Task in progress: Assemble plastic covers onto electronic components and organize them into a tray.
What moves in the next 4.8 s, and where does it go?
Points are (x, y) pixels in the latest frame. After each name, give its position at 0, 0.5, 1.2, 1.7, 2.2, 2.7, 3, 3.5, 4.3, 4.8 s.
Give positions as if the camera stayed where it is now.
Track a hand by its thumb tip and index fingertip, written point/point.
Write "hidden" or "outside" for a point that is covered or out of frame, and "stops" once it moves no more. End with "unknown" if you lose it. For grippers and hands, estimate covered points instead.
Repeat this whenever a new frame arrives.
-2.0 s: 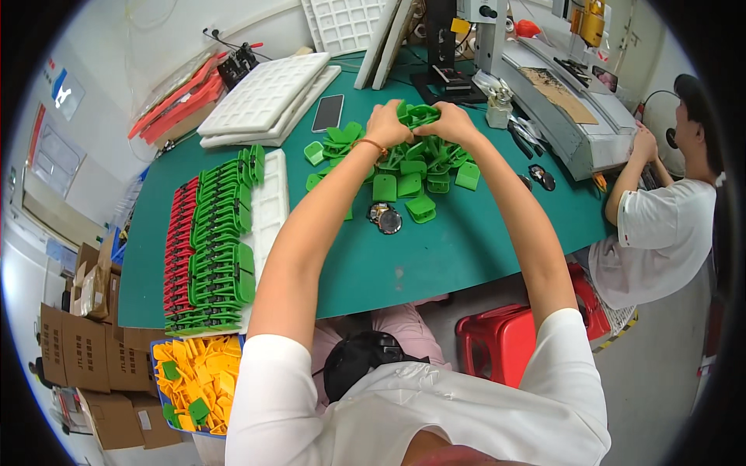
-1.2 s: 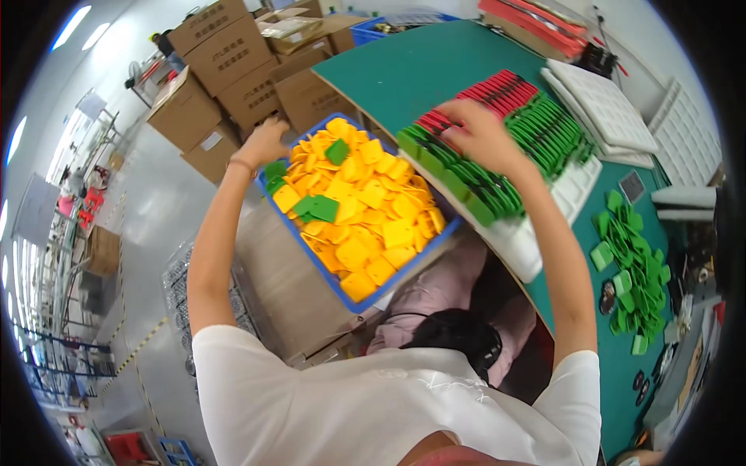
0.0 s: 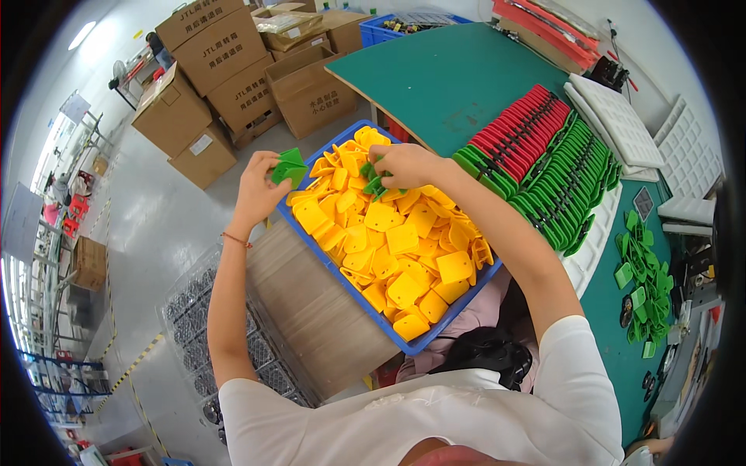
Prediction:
black smartwatch case: (626, 310) (626, 310) (626, 310) (626, 310) (626, 310) (626, 310) (626, 310) (624, 312) (634, 293) (631, 284)
bunch of green plastic clips: (288, 168) (343, 127) (648, 273) (634, 260) hidden hidden hidden hidden hidden hidden
bunch of green plastic clips: (375, 181) (379, 188) (661, 293) hidden hidden hidden hidden hidden hidden hidden
left hand: (287, 182)/(281, 168) (334, 153)/(328, 128) (635, 272)/(653, 264) (610, 288)/(616, 283) (571, 275)/(572, 277) (568, 269)/(572, 273) (571, 272)/(576, 276) (573, 278)/(578, 283) (634, 268)/(624, 284) (627, 260)/(622, 279)
right hand: (382, 184)/(381, 179) (384, 187)/(384, 180) (658, 290)/(661, 289) (659, 387)/(676, 365) (626, 445)/(650, 430) unknown

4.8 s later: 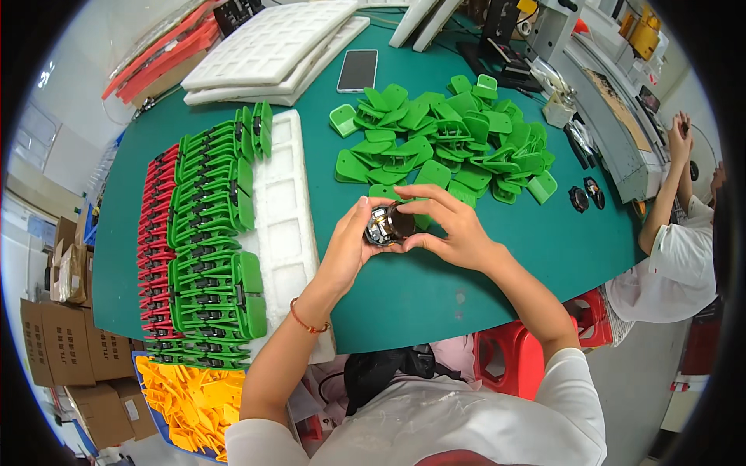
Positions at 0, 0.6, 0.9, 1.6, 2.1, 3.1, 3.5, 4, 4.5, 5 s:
black smartwatch case: (389, 225) (399, 217) (401, 222) (403, 224) (404, 224) (412, 238) (413, 250) (413, 237) (412, 250) (411, 248)
left hand: (361, 193)/(393, 203) (370, 207)/(392, 189) (383, 220)/(398, 193) (390, 227)/(399, 191) unknown
right hand: (407, 246)/(406, 208) (410, 239)/(415, 204) (409, 246)/(411, 214) (411, 248)/(413, 217) (412, 249)/(412, 221) (416, 249)/(431, 234) (415, 265)/(429, 254) (418, 251)/(423, 234) (412, 267)/(420, 249) (413, 266)/(421, 249)

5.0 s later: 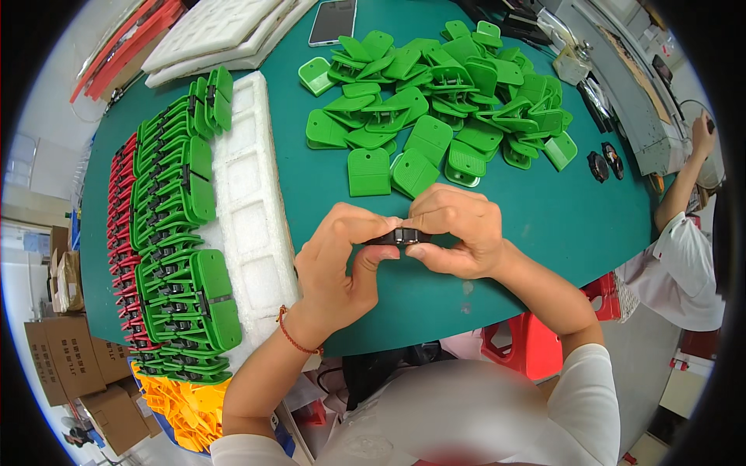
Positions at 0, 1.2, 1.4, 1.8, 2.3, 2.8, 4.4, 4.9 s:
black smartwatch case: (401, 236) (347, 200) (334, 184) (367, 198) (318, 166) (365, 184) (394, 165) (362, 193)
green plastic clip: (414, 171) (406, 173) (417, 166) (409, 192) (334, 215) (355, 228) (368, 184) (346, 217)
green plastic clip: (429, 137) (429, 137) (429, 137) (429, 137) (429, 137) (406, 160) (427, 159) (398, 188)
left hand: (391, 239)/(388, 225) (358, 215)/(343, 175) (338, 200)/(312, 175) (360, 204)/(339, 183) (299, 172)/(312, 150) (377, 203)/(349, 166) (355, 189)/(357, 172) (368, 207)/(342, 188)
right hand: (406, 253)/(416, 232) (434, 185)/(418, 161) (442, 175)/(442, 144) (435, 192)/(446, 186) (390, 180)/(388, 144) (413, 155)/(410, 138) (446, 138)/(422, 132) (427, 167)/(390, 149)

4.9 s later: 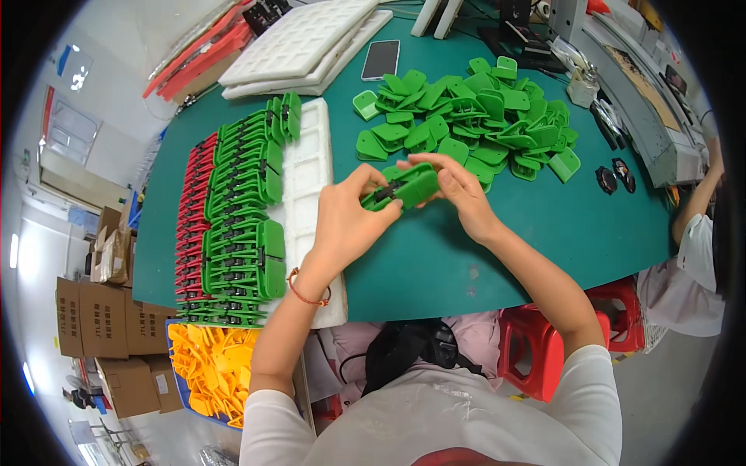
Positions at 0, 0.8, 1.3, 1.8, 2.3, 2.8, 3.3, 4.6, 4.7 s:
black smartwatch case: (393, 190) (330, 130) (303, 106) stops
black smartwatch case: (606, 179) (606, 179) (606, 179) (606, 179) (606, 179) (600, 180) (476, 153) (419, 183) (419, 183)
green plastic clip: (378, 199) hidden hidden hidden hidden (305, 118) stops
green plastic clip: (416, 184) (299, 102) (303, 94) stops
left hand: (397, 201)/(380, 187) (296, 107)/(276, 103) (302, 142)/(314, 117) (294, 144)/(306, 122) (515, 131)/(534, 118) (593, 193)/(599, 158) (497, 180)/(482, 135) (405, 185)/(415, 163) (405, 185)/(415, 163)
right hand: (439, 170)/(416, 160) (424, 174)/(416, 148) (416, 185)/(407, 158) (414, 184)/(405, 160) (395, 206)/(390, 197) (389, 229)/(378, 211) (421, 195)/(411, 183) (433, 202)/(424, 171) (433, 202)/(424, 172)

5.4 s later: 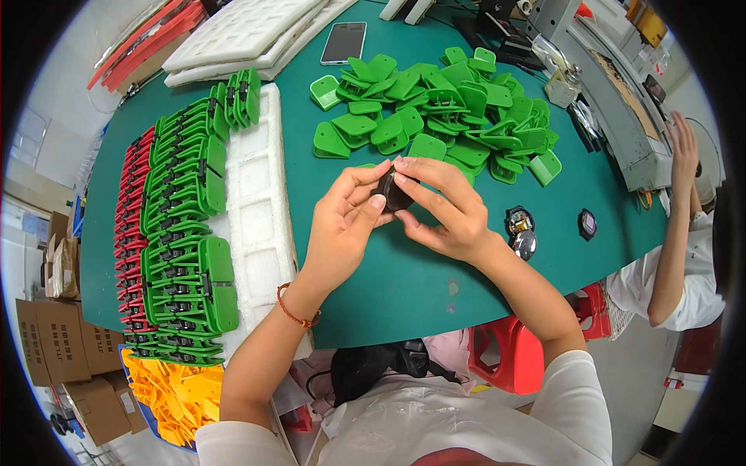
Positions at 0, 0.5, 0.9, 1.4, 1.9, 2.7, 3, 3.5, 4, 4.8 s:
black smartwatch case: (393, 190) (394, 191) (395, 190) (395, 192) (404, 217) (397, 221) (395, 222) (395, 219) (394, 222) (341, 170)
left hand: (379, 196)/(389, 167) (384, 198)/(389, 168) (387, 201)/(390, 172) (395, 207)/(391, 179) (395, 219)/(400, 203) (393, 220)/(396, 207) (386, 220)/(395, 207) (394, 224)/(391, 209) (391, 220)/(387, 210) (335, 179)/(330, 156)

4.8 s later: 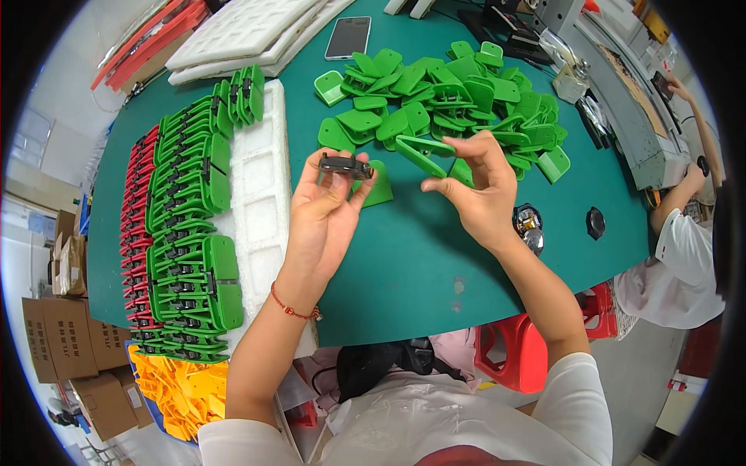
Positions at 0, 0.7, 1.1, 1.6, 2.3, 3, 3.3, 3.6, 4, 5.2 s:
black smartwatch case: (346, 167) (324, 146) (376, 166) (393, 185) (408, 171) (273, 80) (259, 81) (262, 83) stops
open black smartwatch case: (529, 227) (529, 227) (529, 227) (529, 227) (529, 227) (529, 227) (529, 227) (529, 227) (529, 227) (469, 183)
green plastic clip: (424, 155) (354, 174) (368, 204) (374, 209) (388, 190) (283, 113) (260, 102) stops
green plastic clip: (377, 184) (377, 184) (411, 156) (420, 166) (432, 154) (295, 65) (263, 63) (267, 67) stops
left hand: (340, 176)/(335, 153) (313, 160)/(319, 131) (378, 184)/(363, 157) (397, 203)/(376, 166) (387, 189)/(384, 171) (303, 88)/(277, 78) (265, 77)/(242, 71) (262, 72)/(244, 59) (555, 194)/(577, 190) (445, 191)/(457, 149)
right hand: (438, 177)/(444, 146) (398, 196)/(388, 157) (411, 172)/(421, 142) (439, 167)/(443, 149) (447, 155)/(450, 138) (436, 162)/(416, 125) (425, 161)/(413, 125) (409, 167)/(400, 132) (367, 241)/(354, 230) (375, 274)/(374, 268)

